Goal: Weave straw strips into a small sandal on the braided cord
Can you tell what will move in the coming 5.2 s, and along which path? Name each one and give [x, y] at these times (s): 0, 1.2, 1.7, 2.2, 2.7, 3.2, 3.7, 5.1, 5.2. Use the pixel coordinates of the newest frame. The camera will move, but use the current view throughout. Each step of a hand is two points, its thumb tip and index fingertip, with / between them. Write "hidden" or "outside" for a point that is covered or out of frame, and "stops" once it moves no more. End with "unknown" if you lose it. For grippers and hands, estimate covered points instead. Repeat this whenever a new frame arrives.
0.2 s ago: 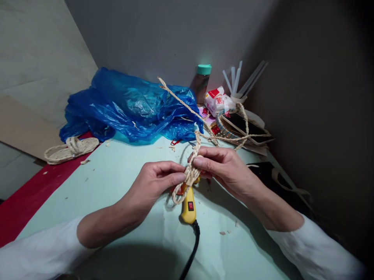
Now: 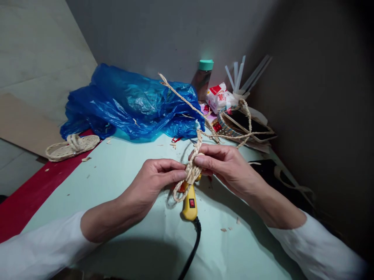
coiled braided straw cord sandal: [191, 173] [175, 146] [184, 156] [190, 159] [191, 162] [188, 162] [190, 161] [176, 145] [177, 145]
left hand: [190, 174]/[192, 173] [177, 153]/[178, 164] [185, 165]/[181, 178] [187, 167]/[184, 182] [191, 171]/[188, 178] [187, 170]/[184, 176] [190, 170]/[186, 178] [176, 151]/[175, 159] [178, 152]/[176, 159]
right hand: [195, 159]/[194, 167] [178, 167]/[179, 174] [188, 161]/[185, 158] [186, 168]/[186, 163] [188, 167]/[190, 166] [184, 173]/[182, 162] [186, 168]/[185, 163] [210, 141]/[226, 168] [206, 145]/[218, 171]

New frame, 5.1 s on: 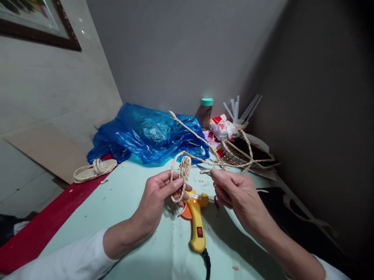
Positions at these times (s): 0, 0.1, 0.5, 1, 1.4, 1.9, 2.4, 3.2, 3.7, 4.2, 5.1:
coiled braided straw cord sandal: [184, 171] [185, 171] [190, 175] [198, 186] [200, 189] [201, 193] [205, 191] [206, 188] [205, 188] [203, 187] [201, 189]
left hand: [184, 177]/[184, 184] [186, 177]/[184, 183] [191, 185]/[190, 190] [196, 194]/[195, 195] [197, 196]/[195, 202] [197, 200]/[195, 209] [200, 199]/[199, 208] [203, 197]/[199, 204] [187, 181]/[188, 184] [194, 189]/[195, 207] [194, 199]/[196, 216]
right hand: [213, 170]/[229, 194] [210, 172]/[222, 197] [205, 178]/[202, 172] [197, 191]/[197, 192] [195, 204]/[194, 198] [192, 206]/[196, 207] [196, 202]/[201, 204] [197, 200]/[200, 199] [197, 200]/[200, 197] [195, 197]/[194, 199] [195, 201]/[194, 188]

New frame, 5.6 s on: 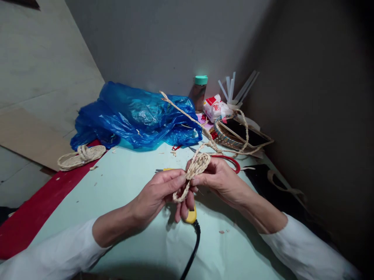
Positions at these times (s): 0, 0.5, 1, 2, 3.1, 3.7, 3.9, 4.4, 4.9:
coiled braided straw cord sandal: [196, 168] [201, 170] [206, 181] [211, 179] [207, 178] [183, 157] [170, 150] [167, 144] [166, 143]
left hand: [188, 176]/[192, 191] [201, 207]/[198, 212] [191, 183]/[186, 180] [211, 166]/[213, 167] [204, 170]/[210, 163] [180, 150]/[184, 142] [166, 144]/[170, 138] [165, 141]/[166, 133] [164, 141]/[163, 133]
right hand: [189, 181]/[189, 175] [195, 187]/[193, 177] [205, 201]/[200, 188] [212, 204]/[200, 192] [218, 198]/[196, 190] [204, 162]/[195, 155] [207, 151]/[205, 156] [211, 149]/[226, 169] [199, 169]/[191, 176]

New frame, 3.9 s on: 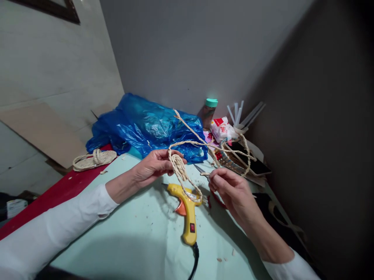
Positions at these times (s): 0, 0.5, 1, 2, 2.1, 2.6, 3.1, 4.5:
coiled braided straw cord sandal: [180, 170] [176, 161] [175, 158] [177, 166] [176, 165] [177, 167] stops
long curled straw strip: [282, 222] [282, 222] [282, 222] [282, 222] [280, 217] [273, 191] [281, 179] hidden
left hand: [178, 165]/[181, 157] [175, 158]/[177, 151] [174, 157]/[173, 149] [176, 163]/[175, 156] stops
right hand: [213, 176]/[211, 179] [217, 173]/[229, 194] [204, 191]/[196, 197] [225, 184]/[223, 189] [251, 168]/[244, 165] [277, 211]/[270, 210] [292, 174]/[282, 176] [247, 80]/[242, 92]

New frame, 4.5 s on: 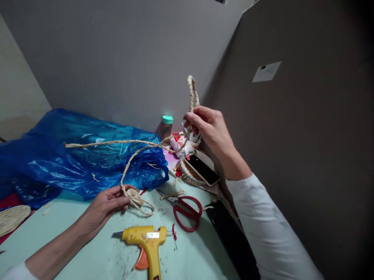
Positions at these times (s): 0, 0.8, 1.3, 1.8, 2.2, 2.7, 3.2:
black smartphone with gold edge: [202, 169] [194, 163] [206, 159] [195, 157] [203, 161] [202, 160] hidden
right hand: [187, 113]/[186, 122] [194, 166]/[195, 161] [202, 159]/[204, 156] [194, 164]/[198, 159] [185, 167]/[185, 161] [185, 172]/[183, 165] unknown

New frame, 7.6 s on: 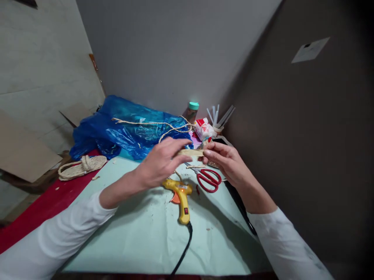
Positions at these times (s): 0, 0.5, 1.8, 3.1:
short flat straw strip: [193, 153] [226, 160] hidden hidden
left hand: [185, 150]/[186, 150] [207, 166]/[202, 177] [197, 189]/[206, 187] [165, 150]/[167, 147]
right hand: [206, 151]/[204, 152] [250, 156]/[245, 165] [233, 162]/[234, 163] [194, 141]/[193, 144]

